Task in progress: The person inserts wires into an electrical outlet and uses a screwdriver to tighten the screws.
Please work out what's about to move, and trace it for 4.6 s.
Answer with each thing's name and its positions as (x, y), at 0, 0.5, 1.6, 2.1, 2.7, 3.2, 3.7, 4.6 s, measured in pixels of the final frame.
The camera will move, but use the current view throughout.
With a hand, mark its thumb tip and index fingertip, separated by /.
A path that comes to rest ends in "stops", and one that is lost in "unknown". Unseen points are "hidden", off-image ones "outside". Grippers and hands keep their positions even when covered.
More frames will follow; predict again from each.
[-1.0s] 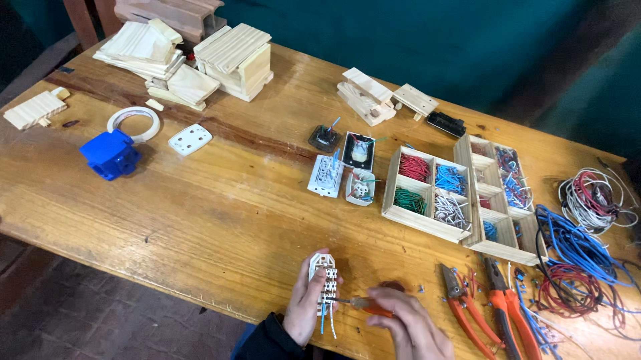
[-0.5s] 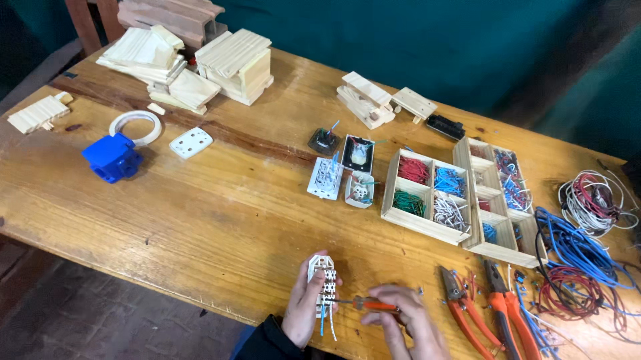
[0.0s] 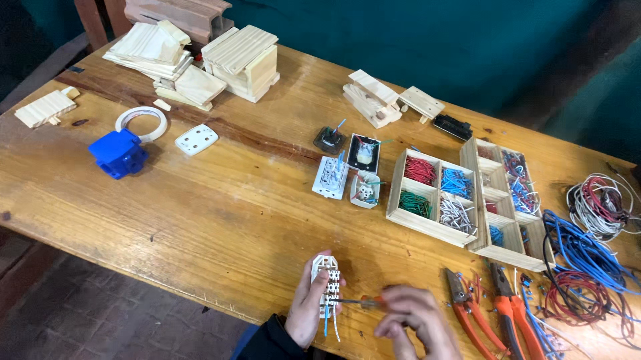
orange-handled screwdriver: (371, 303) (371, 305) (372, 305) (369, 312) (366, 314) (365, 319) (361, 316) (370, 319)
right hand: (392, 322)/(389, 307) (388, 316)/(380, 287) (378, 312)/(387, 299) (368, 310)/(385, 307) (365, 332)/(370, 303) (353, 327)/(374, 314) (389, 341)/(373, 316) (375, 328)/(378, 295)

